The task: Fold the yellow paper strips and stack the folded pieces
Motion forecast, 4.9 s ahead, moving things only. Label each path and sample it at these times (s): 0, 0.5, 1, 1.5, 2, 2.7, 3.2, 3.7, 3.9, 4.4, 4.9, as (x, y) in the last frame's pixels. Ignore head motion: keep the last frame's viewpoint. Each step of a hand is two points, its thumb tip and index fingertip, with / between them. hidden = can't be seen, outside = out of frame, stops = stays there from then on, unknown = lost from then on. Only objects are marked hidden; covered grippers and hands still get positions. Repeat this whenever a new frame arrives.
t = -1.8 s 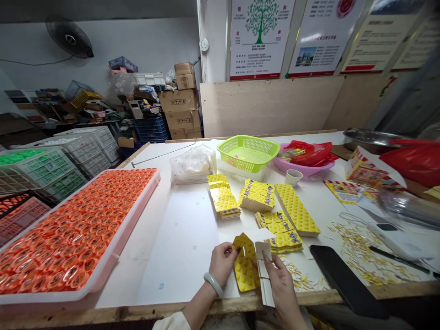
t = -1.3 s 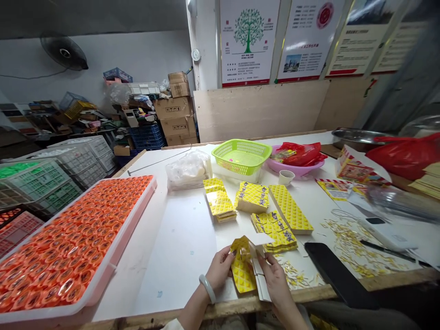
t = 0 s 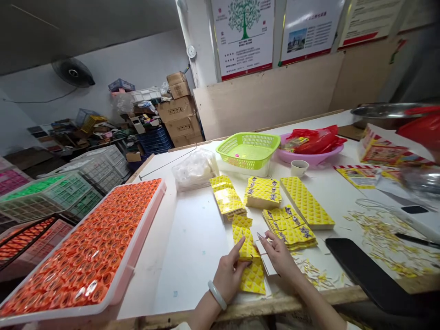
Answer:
yellow patterned paper strip: (247, 256) (250, 264) (257, 276) (262, 280) (275, 278) (263, 266) (258, 251) (260, 253) (258, 253) (255, 257) (264, 266)
slotted yellow and white paper divider: (267, 257) (274, 256) (274, 257) (273, 258) (284, 254) (264, 239) (265, 242) (265, 248) (262, 247) (260, 248) (267, 250)
left hand: (248, 261)/(243, 237) (250, 266)/(241, 250) (254, 280)/(253, 262) (255, 288)/(268, 293) (277, 293)/(264, 255) (254, 272)/(245, 242) (262, 256)/(259, 258) (266, 260)/(263, 262) (264, 261)/(264, 262) (253, 252)/(248, 236) (259, 249)/(258, 249)
right hand: (258, 235)/(260, 242) (266, 240)/(269, 243) (272, 242)/(275, 252) (274, 248)/(276, 261) (283, 238)/(283, 242) (262, 227)/(265, 233) (262, 235)/(267, 241) (264, 242)/(267, 246) (263, 245)/(267, 249) (257, 246)/(264, 249) (263, 248)/(271, 251)

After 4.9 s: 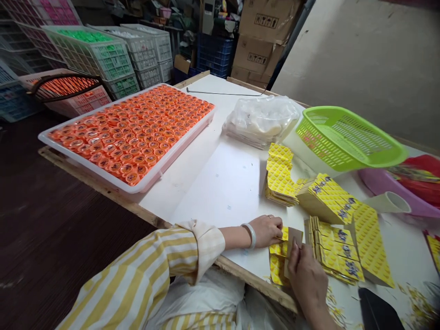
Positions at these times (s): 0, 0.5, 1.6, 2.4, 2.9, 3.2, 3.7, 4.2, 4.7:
slotted yellow and white paper divider: (294, 249) (288, 245) (286, 249) (288, 258) (287, 257) stops
left hand: (283, 241)/(278, 239) (281, 243)/(277, 239) (281, 238)/(296, 231) (279, 257)/(298, 233) (284, 259)/(299, 228) (279, 258)/(297, 228) (280, 260)/(281, 242) (280, 260)/(278, 252) (275, 257)/(282, 259)
right hand: (293, 246)/(295, 252) (289, 241)/(292, 248) (285, 243)/(290, 243) (289, 276)/(291, 288) (290, 279)/(287, 281) (297, 279)/(290, 258) (293, 273)/(285, 259) (291, 269)/(286, 260) (297, 277)/(289, 260)

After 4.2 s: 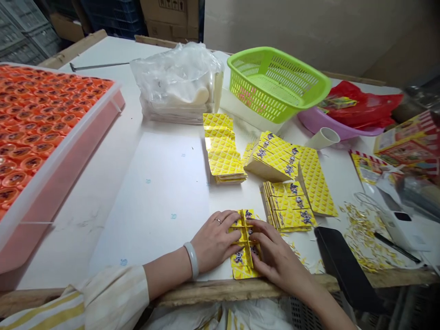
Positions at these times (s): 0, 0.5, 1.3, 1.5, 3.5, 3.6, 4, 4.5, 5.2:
yellow patterned paper strip: (222, 147) (222, 147) (222, 147) (222, 147) (226, 149) (226, 148) (223, 177) (225, 245) (234, 301)
slotted yellow and white paper divider: hidden hidden hidden hidden (280, 202) (280, 202) (280, 202) (280, 202) (258, 219)
left hand: (242, 248)/(240, 238) (237, 248)/(245, 246) (242, 249)/(245, 245) (240, 250)/(245, 245) (229, 163)/(207, 163) (228, 163)/(207, 164) (226, 198)/(206, 210) (215, 250)/(209, 242) outside/(279, 227)
right hand: (255, 251)/(248, 244) (262, 256)/(250, 244) (257, 257)/(248, 256) (257, 254)/(250, 257) unknown

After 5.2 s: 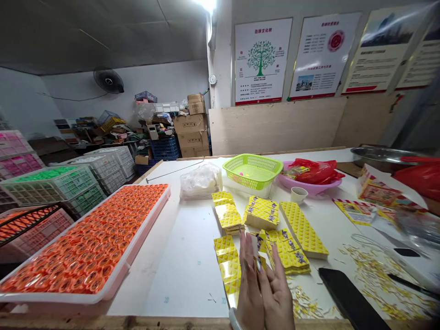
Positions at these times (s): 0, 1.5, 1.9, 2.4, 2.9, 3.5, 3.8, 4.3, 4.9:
yellow patterned paper strip: (229, 269) (237, 280) (235, 281) (237, 286) (237, 285) (243, 287) (242, 290) (244, 289) (247, 276)
slotted yellow and white paper divider: (256, 255) (285, 275) (250, 283) (251, 283) (253, 283) (255, 282) (254, 282) (255, 282) (274, 275)
left hand: (249, 263)/(249, 238) (234, 251)/(231, 250) (235, 250)/(232, 249) (233, 258)/(235, 252) (232, 259)/(226, 259) (245, 284)/(242, 266) (245, 296)/(246, 275) (245, 288)/(242, 276) (251, 285)/(246, 269)
right hand: (263, 265)/(272, 247) (270, 261)/(270, 259) (239, 264)/(240, 263) (242, 265)/(243, 269) unknown

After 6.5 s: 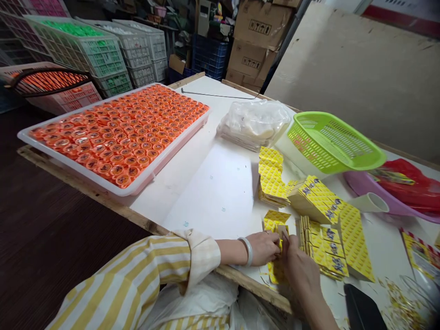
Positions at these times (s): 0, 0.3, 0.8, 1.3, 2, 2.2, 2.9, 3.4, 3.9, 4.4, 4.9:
yellow patterned paper strip: (276, 245) (275, 248) (276, 256) (277, 261) (275, 261) (274, 262) (275, 264) (275, 265) (277, 265) (277, 261) (277, 259)
slotted yellow and white paper divider: (283, 239) (283, 241) (290, 246) (292, 249) (286, 244) (283, 245) (282, 255) (285, 264) (285, 260) (282, 257) (281, 252)
left hand: (277, 257)/(275, 256) (274, 256)/(274, 255) (280, 242)/(275, 237) (278, 243)/(274, 246) (278, 246)/(274, 246) (278, 247)/(275, 245) (276, 247)/(291, 234) (280, 257)/(292, 233) (278, 260)/(295, 235) (277, 262)/(293, 233) (282, 258)/(282, 240)
right hand: (283, 242)/(285, 246) (282, 245)/(284, 249) (288, 245)/(292, 251) (290, 246)/(295, 252) (285, 243)/(288, 251) (283, 244)/(286, 251) (283, 255)/(287, 267) (287, 274)/(295, 278) (287, 276)/(287, 287) (281, 281)/(282, 279) (288, 274)/(281, 257)

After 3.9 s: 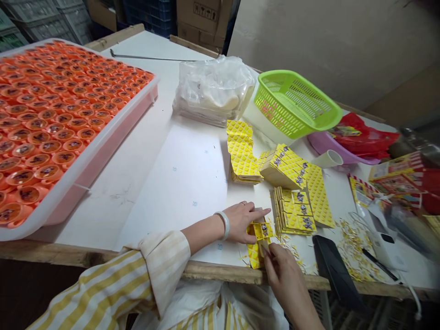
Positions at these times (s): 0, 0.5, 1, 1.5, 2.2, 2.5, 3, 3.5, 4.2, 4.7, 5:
yellow patterned paper strip: (257, 244) (257, 241) (256, 239) (255, 239) (257, 240) (271, 227) (306, 259) outside hidden hidden hidden
slotted yellow and white paper divider: (263, 237) (261, 235) (259, 231) (256, 232) (258, 232) (274, 225) (311, 256) outside hidden hidden hidden
yellow patterned paper strip: (243, 150) (243, 150) (243, 150) (243, 150) (243, 150) (243, 150) (243, 150) (243, 150) (239, 145) (241, 171) (242, 196)
left hand: (257, 239)/(271, 210) (257, 242)/(269, 208) (260, 239)/(259, 220) (248, 236)/(257, 234) (255, 236)/(260, 233) (267, 244)/(257, 209) (312, 300)/(300, 278) (306, 245)/(287, 215) (231, 153)/(221, 160) unknown
right hand: (267, 252)/(267, 261) (262, 258)/(263, 255) (267, 248)/(260, 234) (268, 242)/(260, 241) (270, 241)/(261, 243) (288, 238)/(279, 236) (300, 292)/(312, 279) outside (266, 297)/(267, 295) (274, 329)/(275, 328) unknown

